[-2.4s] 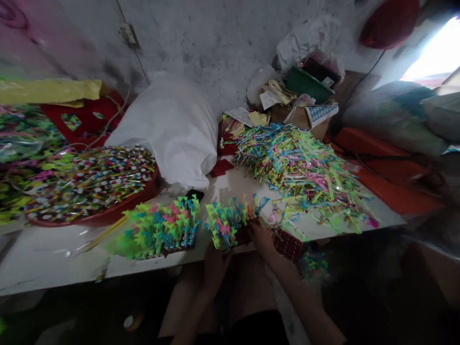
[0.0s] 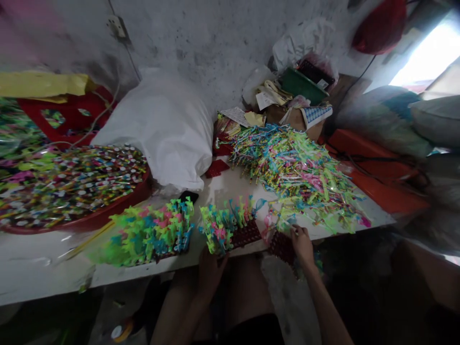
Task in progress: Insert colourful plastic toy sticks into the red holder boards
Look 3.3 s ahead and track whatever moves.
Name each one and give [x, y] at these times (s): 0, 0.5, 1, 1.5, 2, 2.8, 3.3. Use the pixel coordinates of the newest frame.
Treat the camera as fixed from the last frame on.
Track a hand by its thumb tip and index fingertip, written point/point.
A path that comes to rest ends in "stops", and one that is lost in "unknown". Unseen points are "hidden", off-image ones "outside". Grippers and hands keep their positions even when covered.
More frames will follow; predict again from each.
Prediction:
empty red holder board: [282, 248] [282, 248] [283, 258] [227, 169] [215, 203] stops
green plastic toy stick: [293, 227] [302, 226] [320, 246] [298, 245] [290, 237] hidden hidden
left hand: [227, 253]/[222, 245] [253, 281]/[248, 275] [285, 265]/[284, 267] [227, 176]/[222, 180] [228, 192]/[222, 188] [251, 205]/[249, 193] [252, 205]/[249, 193]
right hand: [292, 229]/[291, 225] [302, 228]/[301, 228] [320, 238]/[335, 234] [306, 240]/[304, 230] [275, 236]/[273, 250] [254, 228]/[248, 226] [252, 228]/[249, 226]

